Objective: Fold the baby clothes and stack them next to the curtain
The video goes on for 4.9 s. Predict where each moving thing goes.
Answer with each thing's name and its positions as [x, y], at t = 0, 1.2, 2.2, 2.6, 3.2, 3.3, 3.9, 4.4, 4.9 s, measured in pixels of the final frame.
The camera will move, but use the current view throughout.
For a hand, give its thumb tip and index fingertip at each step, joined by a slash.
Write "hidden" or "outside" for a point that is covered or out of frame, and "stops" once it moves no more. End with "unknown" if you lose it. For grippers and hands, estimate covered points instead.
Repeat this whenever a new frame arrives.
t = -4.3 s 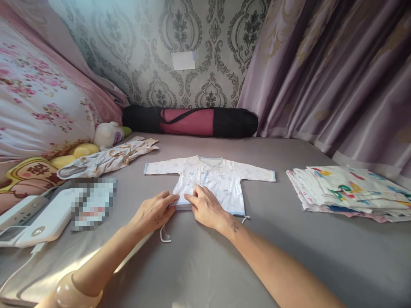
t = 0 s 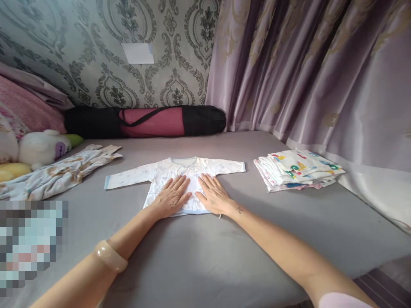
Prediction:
left hand: [189, 194]/[189, 180] [231, 171]/[233, 169] [211, 170]/[208, 162] [215, 173]/[211, 161] [213, 173]/[212, 162] [209, 168]/[208, 158] [187, 158]/[185, 156] [185, 161]/[186, 157] [180, 167]/[183, 162]
right hand: [196, 193]/[198, 179] [217, 196]/[222, 201] [240, 162]/[240, 162] unknown

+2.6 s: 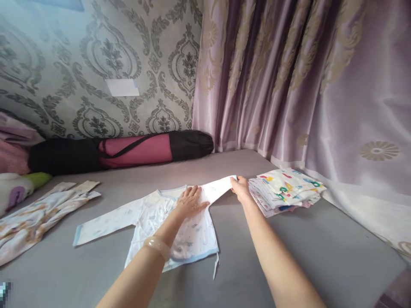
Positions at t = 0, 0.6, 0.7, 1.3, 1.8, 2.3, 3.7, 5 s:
left hand: [207, 203]/[202, 189] [205, 203]/[202, 190] [200, 199]/[198, 187] [176, 190]/[174, 187] [173, 194]/[175, 189] [168, 201]/[172, 194] [107, 209]/[104, 208] [121, 187]/[112, 196]

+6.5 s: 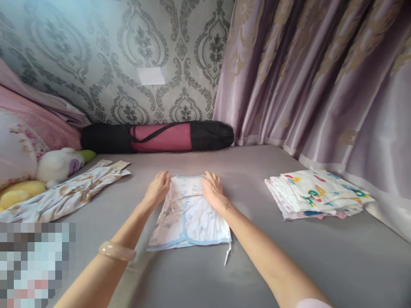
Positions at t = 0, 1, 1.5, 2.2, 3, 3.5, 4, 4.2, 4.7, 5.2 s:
white baby shirt with blue trim: [189, 210] [191, 210] [191, 210] [190, 213] [190, 213] [193, 211] [192, 212] [193, 210] [193, 228] [194, 205]
left hand: [172, 177]/[172, 172] [184, 191]/[179, 181] [187, 224]/[191, 207] [152, 256]/[161, 245] [146, 242]/[161, 234] [148, 232]/[163, 226] [154, 235]/[164, 227] [154, 235]/[168, 227] [142, 270]/[165, 260] [161, 196]/[162, 204]
right hand: [206, 184]/[200, 181] [199, 190]/[198, 180] [202, 227]/[196, 209] [238, 265]/[222, 266] [235, 238]/[222, 239] [235, 232]/[220, 235] [226, 230]/[212, 225] [230, 228]/[212, 229] [249, 251]/[219, 252] [224, 193]/[223, 197]

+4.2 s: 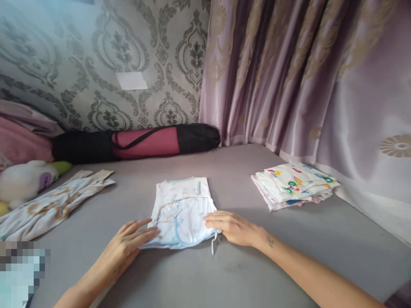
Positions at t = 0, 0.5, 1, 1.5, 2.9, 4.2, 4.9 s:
white baby shirt with blue trim: [183, 212] [184, 229] [184, 207] [185, 209] [182, 208] stops
left hand: [144, 244]/[158, 233] [132, 282]/[157, 267] [149, 203]/[151, 210] [154, 202]/[156, 204] [185, 211]/[183, 197] [176, 209]/[171, 196] [161, 210]/[161, 198]
right hand: [220, 225]/[203, 228] [239, 243]/[211, 249] [213, 192]/[212, 196] [211, 191]/[213, 194] [187, 215]/[182, 200] [196, 202]/[197, 187] [182, 207]/[180, 192]

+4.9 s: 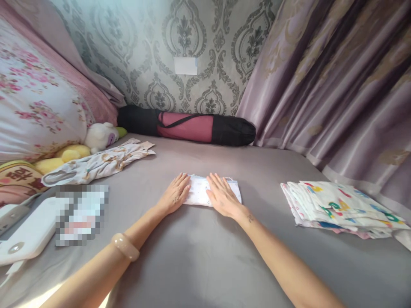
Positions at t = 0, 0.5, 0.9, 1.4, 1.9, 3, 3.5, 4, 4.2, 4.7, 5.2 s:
white baby shirt with blue trim: [209, 191] [209, 191] [209, 191] [209, 191] [209, 191] [209, 191] [210, 192] [210, 194] [210, 194] [215, 197] [212, 198]
left hand: [189, 188]/[190, 178] [185, 185]/[189, 177] [180, 182]/[185, 175] [177, 177]/[180, 173] [184, 179]/[186, 174] [203, 187]/[202, 178] [195, 180]/[194, 173] [198, 179]/[193, 178] [198, 176]/[196, 174] [193, 200]/[197, 198] [205, 195]/[211, 187]
right hand: [209, 191]/[208, 178] [202, 191]/[201, 182] [191, 189]/[191, 179] [176, 189]/[180, 177] [204, 186]/[202, 174] [220, 190]/[219, 180] [228, 182]/[225, 179] [227, 183]/[225, 181] [228, 184]/[224, 179] [239, 210]/[231, 209] [215, 200]/[210, 190]

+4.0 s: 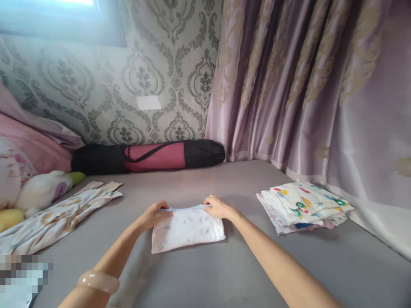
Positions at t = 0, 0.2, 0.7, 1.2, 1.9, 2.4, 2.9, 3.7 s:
left hand: [173, 213]/[168, 213] [171, 211]/[170, 208] [166, 244]/[172, 238] [182, 231]/[188, 218] [182, 228]/[184, 215] [189, 233]/[188, 218] [174, 233]/[174, 218] [152, 221]/[159, 214]
right hand: [206, 208]/[203, 206] [206, 210]/[202, 204] [219, 238]/[211, 239] [194, 234]/[187, 222] [185, 231]/[183, 216] [195, 233]/[194, 216] [208, 230]/[207, 214] [174, 231]/[172, 218]

